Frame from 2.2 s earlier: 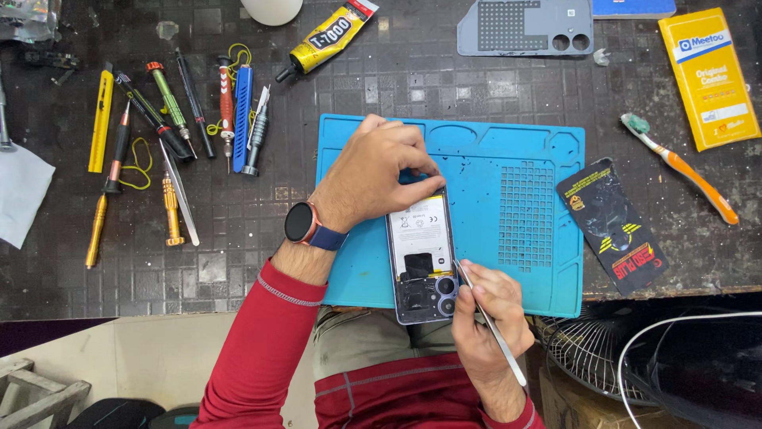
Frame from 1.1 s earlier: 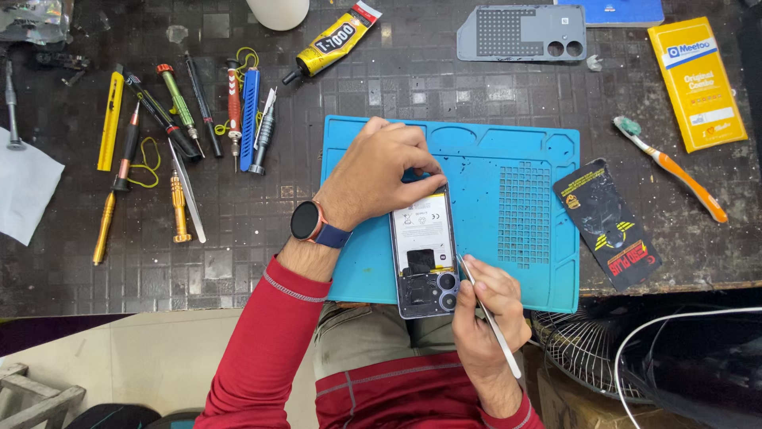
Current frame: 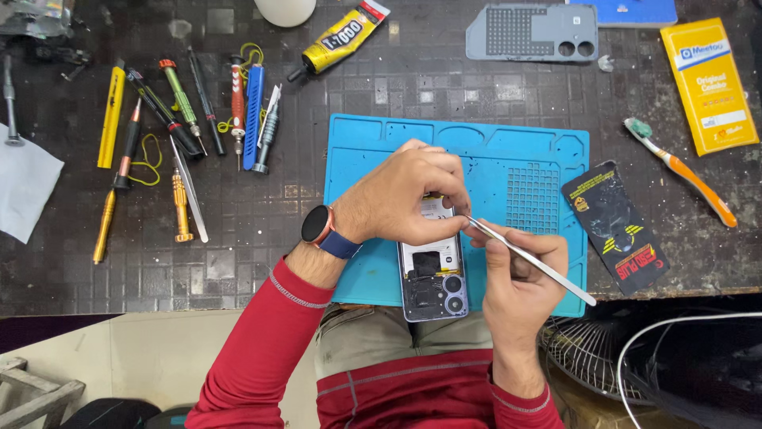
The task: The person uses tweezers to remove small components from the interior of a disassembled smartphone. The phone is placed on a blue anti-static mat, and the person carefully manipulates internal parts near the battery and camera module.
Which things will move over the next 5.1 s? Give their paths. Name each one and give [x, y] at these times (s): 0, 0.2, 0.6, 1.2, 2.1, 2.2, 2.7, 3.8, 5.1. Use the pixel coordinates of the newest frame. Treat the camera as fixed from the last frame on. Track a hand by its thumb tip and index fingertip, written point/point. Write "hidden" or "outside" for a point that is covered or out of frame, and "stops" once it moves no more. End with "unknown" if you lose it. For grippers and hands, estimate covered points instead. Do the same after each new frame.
opened smartphone: [431, 251] [431, 251] [431, 251] [431, 251] [422, 246] [422, 245] [407, 249] [404, 244] [405, 251]
silver tweezers: [531, 259] [531, 255] [539, 260] [544, 259] [540, 252] [542, 253] [533, 266] [518, 281] [523, 265]
left hand: [458, 226]/[450, 220] [452, 220]/[444, 214] [391, 96]/[382, 97] [416, 139]/[408, 131] [448, 287]/[394, 212] [433, 294]/[404, 208] [414, 273]/[422, 206] [439, 218]/[437, 198] [437, 218]/[438, 202]
right hand: [493, 237]/[513, 236] [495, 238]/[515, 237] [502, 241]/[521, 239] [507, 240]/[526, 238] [501, 233]/[519, 232] [501, 233]/[519, 232] [489, 242]/[515, 241] [479, 248]/[505, 251] [485, 239]/[502, 239]

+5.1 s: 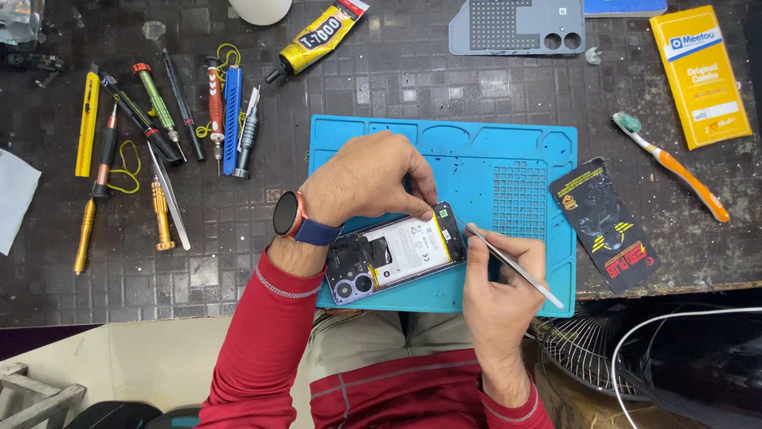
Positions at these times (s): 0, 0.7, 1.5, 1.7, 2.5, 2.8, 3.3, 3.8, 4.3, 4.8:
silver tweezers: [514, 266] [539, 233] [530, 237] [529, 238] [529, 238] [529, 238] [540, 244] [536, 238] [518, 236] [523, 238]
left hand: [426, 219]/[427, 203] [427, 225]/[432, 208] [426, 226]/[433, 210] [426, 225]/[434, 210] [430, 225]/[434, 211] [454, 237]/[453, 218] [479, 253]/[464, 244] [480, 251]/[465, 240] [453, 254]/[447, 212] [434, 260]/[450, 214]
right hand: [476, 240]/[493, 240] [498, 236]/[508, 220] [491, 244]/[501, 226] [490, 243]/[499, 227] [489, 243]/[499, 229] [490, 244]/[499, 229] [519, 229]/[538, 221] [498, 236]/[493, 231] [494, 236]/[498, 227] [498, 245]/[508, 224]

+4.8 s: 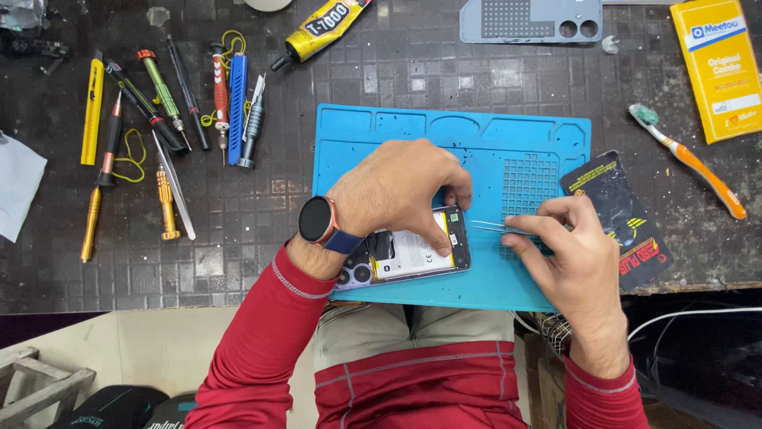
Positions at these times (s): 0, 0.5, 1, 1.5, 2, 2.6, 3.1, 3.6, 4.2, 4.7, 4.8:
silver tweezers: [531, 234] [525, 245] [522, 243] [521, 246] stops
right hand: [505, 240]/[516, 219] [506, 254]/[512, 237] [504, 251]/[506, 237] [504, 259]/[498, 242] [505, 253]/[503, 241] [500, 254]/[502, 240] [505, 259]/[504, 246] stops

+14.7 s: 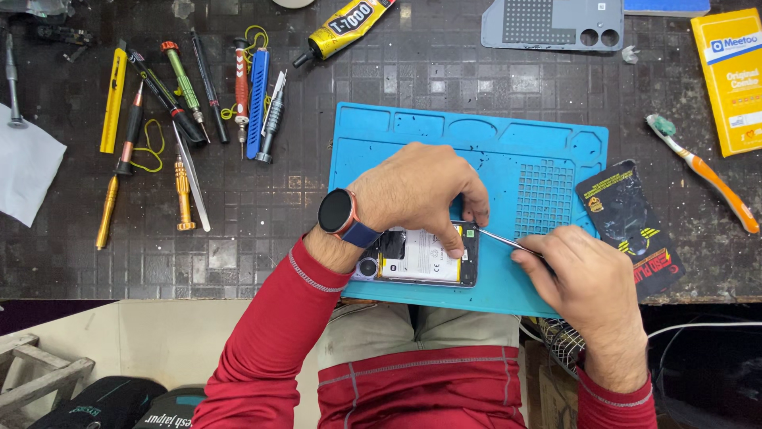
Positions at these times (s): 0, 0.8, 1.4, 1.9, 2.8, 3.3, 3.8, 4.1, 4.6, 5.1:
silver tweezers: [533, 253] [538, 251] [535, 249] [544, 246] [539, 249] [547, 254] [573, 242] [587, 228] [597, 261] [596, 293]
left hand: [453, 260]/[479, 222] [454, 260]/[481, 218] [454, 260]/[482, 214] [485, 232]/[480, 218] [483, 232]/[457, 224] [409, 151]/[387, 149] [453, 173]/[458, 166] [451, 147]/[433, 149] [415, 150]/[396, 153] [425, 151]/[419, 153]
right hand: [513, 252]/[529, 243] [514, 248]/[529, 237] [516, 248]/[528, 238] [523, 243]/[533, 231] [520, 247]/[529, 235] [536, 247]/[553, 246] [564, 241]/[577, 230] [550, 249]/[576, 221] [572, 250]/[595, 235] [558, 262]/[582, 256]

